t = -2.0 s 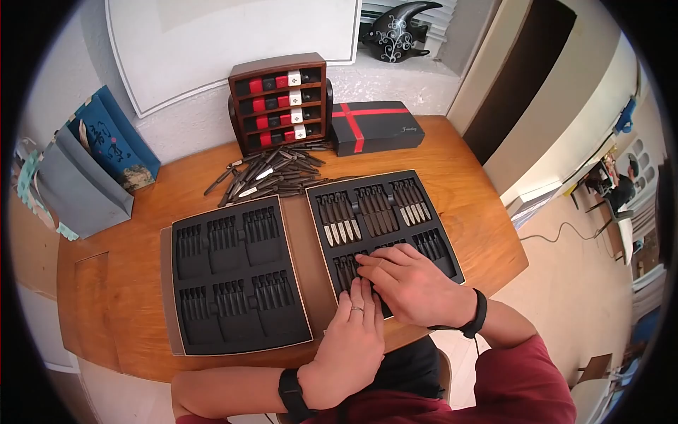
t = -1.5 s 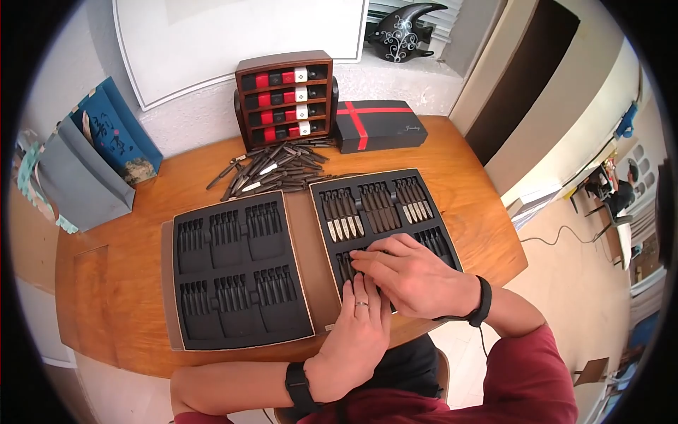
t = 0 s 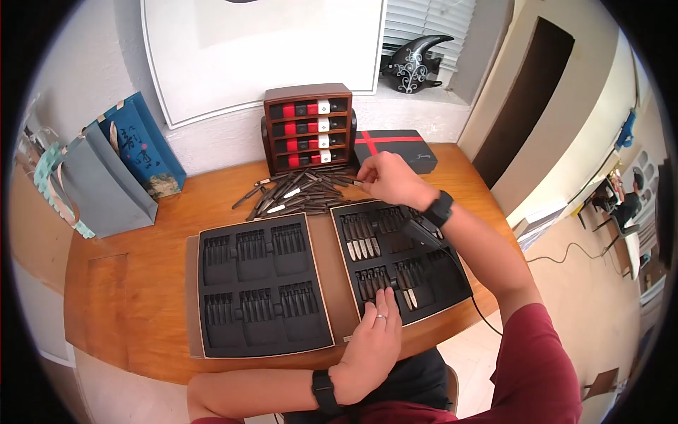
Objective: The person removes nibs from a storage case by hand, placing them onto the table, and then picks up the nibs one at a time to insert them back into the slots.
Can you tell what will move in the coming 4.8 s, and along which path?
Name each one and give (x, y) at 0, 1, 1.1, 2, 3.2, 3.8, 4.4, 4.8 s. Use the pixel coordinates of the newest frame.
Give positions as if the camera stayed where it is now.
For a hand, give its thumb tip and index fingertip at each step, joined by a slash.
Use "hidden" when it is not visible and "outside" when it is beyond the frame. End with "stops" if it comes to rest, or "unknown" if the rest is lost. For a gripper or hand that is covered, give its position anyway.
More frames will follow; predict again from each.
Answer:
dark nib with silver tip: (349, 180) (445, 266) (441, 271) (419, 292) hidden hidden hidden hidden
dark nib with silver tip: hidden hidden hidden hidden hidden hidden (418, 236) (447, 271)
left hand: (385, 346)/(387, 302) (401, 357)/(409, 294) (400, 357)/(408, 294) (410, 341)/(412, 275) (398, 324)/(411, 281) stops
right hand: (365, 186)/(363, 180) (442, 271)/(440, 262) (439, 276)/(438, 267) (423, 315)/(426, 291) (373, 190)/(367, 185) (352, 188)/(352, 180) (438, 235)/(432, 233) (448, 278)/(447, 269)

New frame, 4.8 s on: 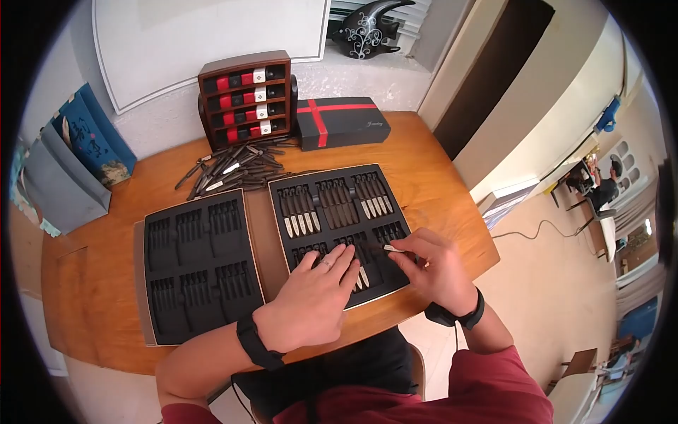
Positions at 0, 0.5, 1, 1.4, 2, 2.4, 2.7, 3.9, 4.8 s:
dark nib with silver tip: (395, 249) (363, 273) (366, 266) stops
dark nib with silver tip: hidden hidden hidden hidden (269, 151) (283, 153) (357, 202) (378, 265) hidden
left hand: (340, 310)/(352, 261) (345, 318)/(359, 254) (345, 314)/(360, 257) (351, 321)/(363, 262) (348, 306)/(362, 264) (348, 305)/(362, 264) (348, 310)/(361, 265) (357, 314)/(366, 254) (357, 318)/(364, 273)
right hand: (394, 257)/(394, 247) (372, 281)/(375, 270) (371, 300)/(374, 276) (379, 270)/(375, 259) (282, 154)/(278, 151) (303, 157)/(300, 150) (379, 197)/(373, 194) (388, 305)/(382, 283) (387, 279)/(369, 255)

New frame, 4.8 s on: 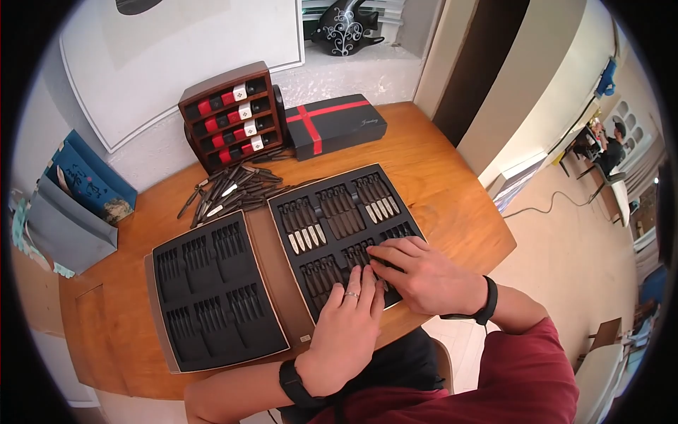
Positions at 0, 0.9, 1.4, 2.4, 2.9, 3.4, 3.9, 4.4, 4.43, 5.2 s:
dark brown nib: hidden hidden hidden hidden hidden (266, 171) (320, 178) (399, 202) (402, 207) (395, 250)
left hand: (374, 327)/(375, 282) (374, 329)/(365, 299) (376, 332)/(366, 298) (374, 330)/(359, 281) (376, 337)/(357, 285) (377, 340)/(358, 286) (380, 338)/(359, 286) (381, 337)/(359, 286) (381, 337)/(359, 286) (387, 334)/(368, 279)
right hand: (399, 286)/(378, 264) (374, 287)/(361, 265) (397, 272)/(381, 260) (393, 280)/(382, 266) (297, 181)/(293, 176) (275, 177)/(270, 170) (336, 183)/(335, 173) (394, 216)/(394, 218) (397, 221)/(397, 221) (403, 263)/(407, 255)

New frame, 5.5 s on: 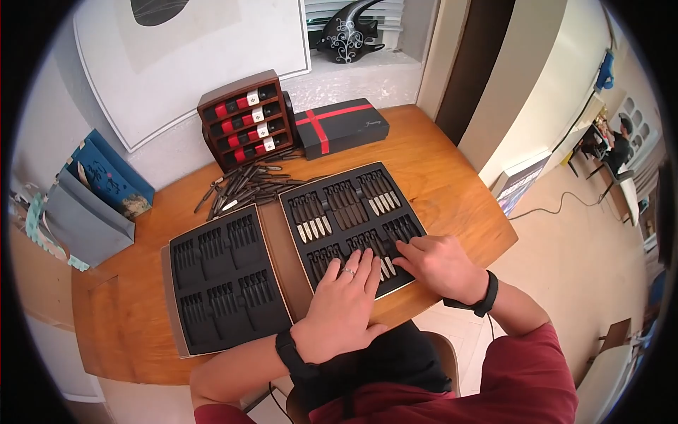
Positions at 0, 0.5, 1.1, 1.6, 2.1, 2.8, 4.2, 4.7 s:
dark brown nib: hidden hidden hidden (307, 178) (315, 170) (325, 160) (403, 230) (406, 244)
left hand: (383, 323)/(373, 263) (377, 322)/(372, 257) (403, 312)/(395, 254) (401, 318)/(391, 261) (397, 315)/(393, 254) (399, 313)/(396, 254) (397, 313)/(384, 255) (406, 303)/(395, 237)
right hand: (401, 263)/(403, 248) (408, 291)/(409, 263) (407, 259)/(398, 245) (399, 258)/(386, 241) (292, 177)/(289, 170) (325, 157)/(325, 154) (419, 239)/(417, 231) (410, 260)/(419, 256)

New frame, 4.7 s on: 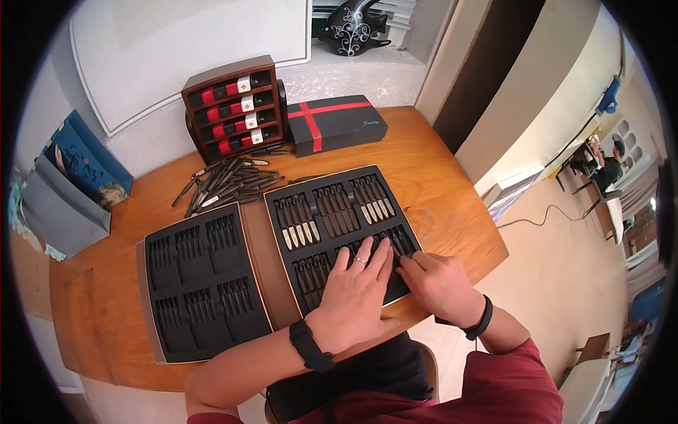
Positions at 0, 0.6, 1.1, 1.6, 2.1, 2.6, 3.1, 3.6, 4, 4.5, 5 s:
dark brown nib: hidden hidden hidden (263, 185) (271, 183) (382, 205) (412, 256) (397, 256) (398, 253) (394, 249) hidden
left hand: (396, 318)/(388, 249) (395, 313)/(388, 249) (395, 316)/(391, 261) (397, 315)/(391, 261) (397, 315)/(389, 262) (397, 315)/(391, 262) (397, 316)/(394, 263) (401, 315)/(404, 267) (401, 315)/(403, 267) (398, 317)/(405, 268) (400, 331)/(400, 271)
right hand: (402, 274)/(413, 271) (408, 292)/(403, 272) (411, 271)/(403, 262) (275, 182)/(268, 177) (291, 180)/(285, 171) (394, 200)/(387, 195) (410, 243)/(418, 242) (396, 244)/(401, 237) (396, 243)/(400, 227) (392, 241)/(408, 219) (289, 177)/(285, 171)

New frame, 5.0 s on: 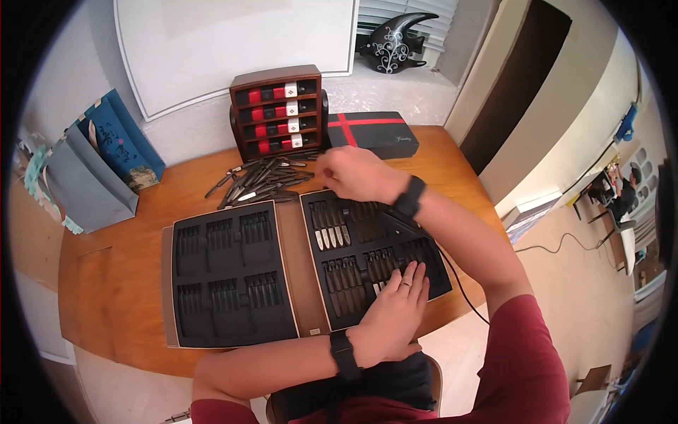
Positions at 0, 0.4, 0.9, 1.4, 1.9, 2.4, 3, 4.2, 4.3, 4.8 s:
dark brown nib: hidden (300, 173) (328, 177) (440, 222) (435, 251) (433, 270) hidden hidden hidden hidden
dark brown nib: hidden hidden hidden hidden hidden hidden hidden (346, 187) (367, 202) (450, 252)
left hand: (416, 336)/(422, 279) (406, 339)/(421, 278) (406, 335)/(423, 278) (409, 337)/(424, 280) (420, 334)/(415, 262) (422, 319)/(425, 259) (424, 313)/(427, 260) (429, 330)/(426, 262) (429, 330)/(427, 262) (418, 324)/(420, 258)
right hand: (327, 181)/(323, 176) (311, 179)/(307, 170) (345, 173)/(348, 170) (446, 228)/(443, 222) (447, 271)/(444, 260) (440, 287)/(438, 267) (440, 274)/(441, 264) (353, 183)/(352, 185) (380, 197)/(377, 199) (449, 259)/(450, 249)

